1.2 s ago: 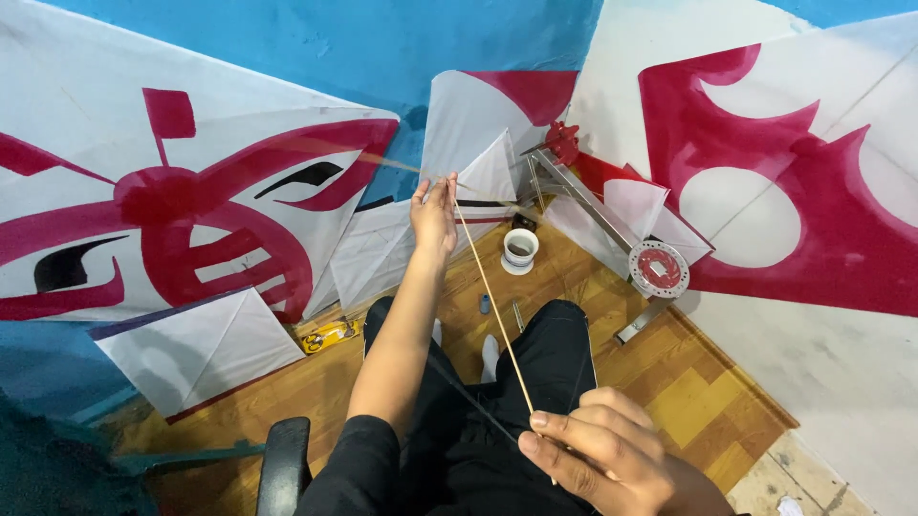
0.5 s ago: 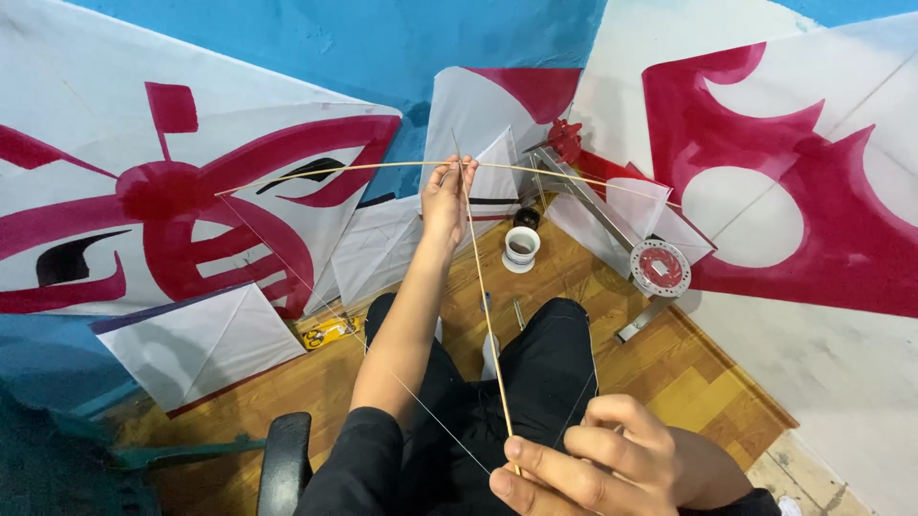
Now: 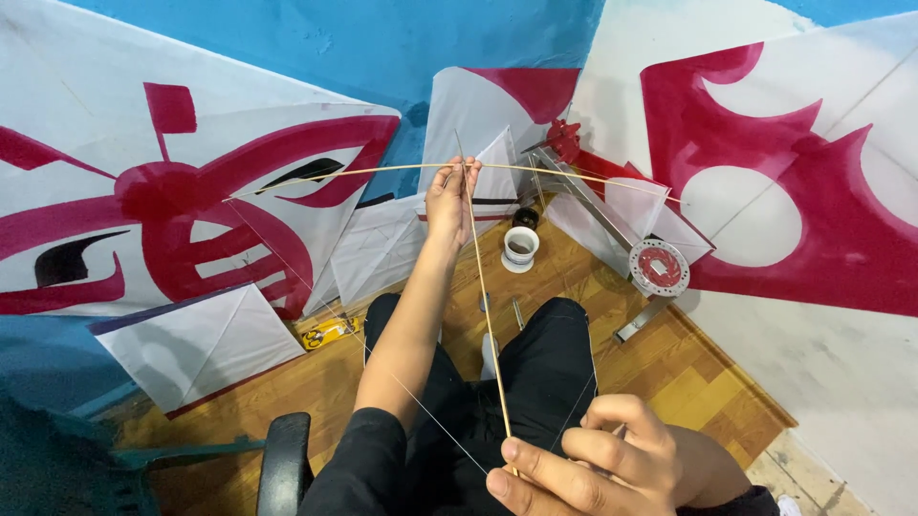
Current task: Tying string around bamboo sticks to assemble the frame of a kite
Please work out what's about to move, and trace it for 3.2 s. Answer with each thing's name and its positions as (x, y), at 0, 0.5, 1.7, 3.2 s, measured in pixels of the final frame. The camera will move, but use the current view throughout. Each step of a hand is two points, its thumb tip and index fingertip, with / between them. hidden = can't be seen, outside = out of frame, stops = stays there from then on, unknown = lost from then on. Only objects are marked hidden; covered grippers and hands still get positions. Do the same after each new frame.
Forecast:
bamboo kite frame with string: (480, 280) (482, 279) (494, 274) (560, 255)
left hand: (456, 167)/(458, 161) (459, 169)/(461, 163) (472, 204)/(477, 184) (440, 363)/(451, 363)
right hand: (497, 470)/(486, 477) (500, 471)/(488, 475) (509, 419)/(490, 429) (552, 423)/(547, 408)

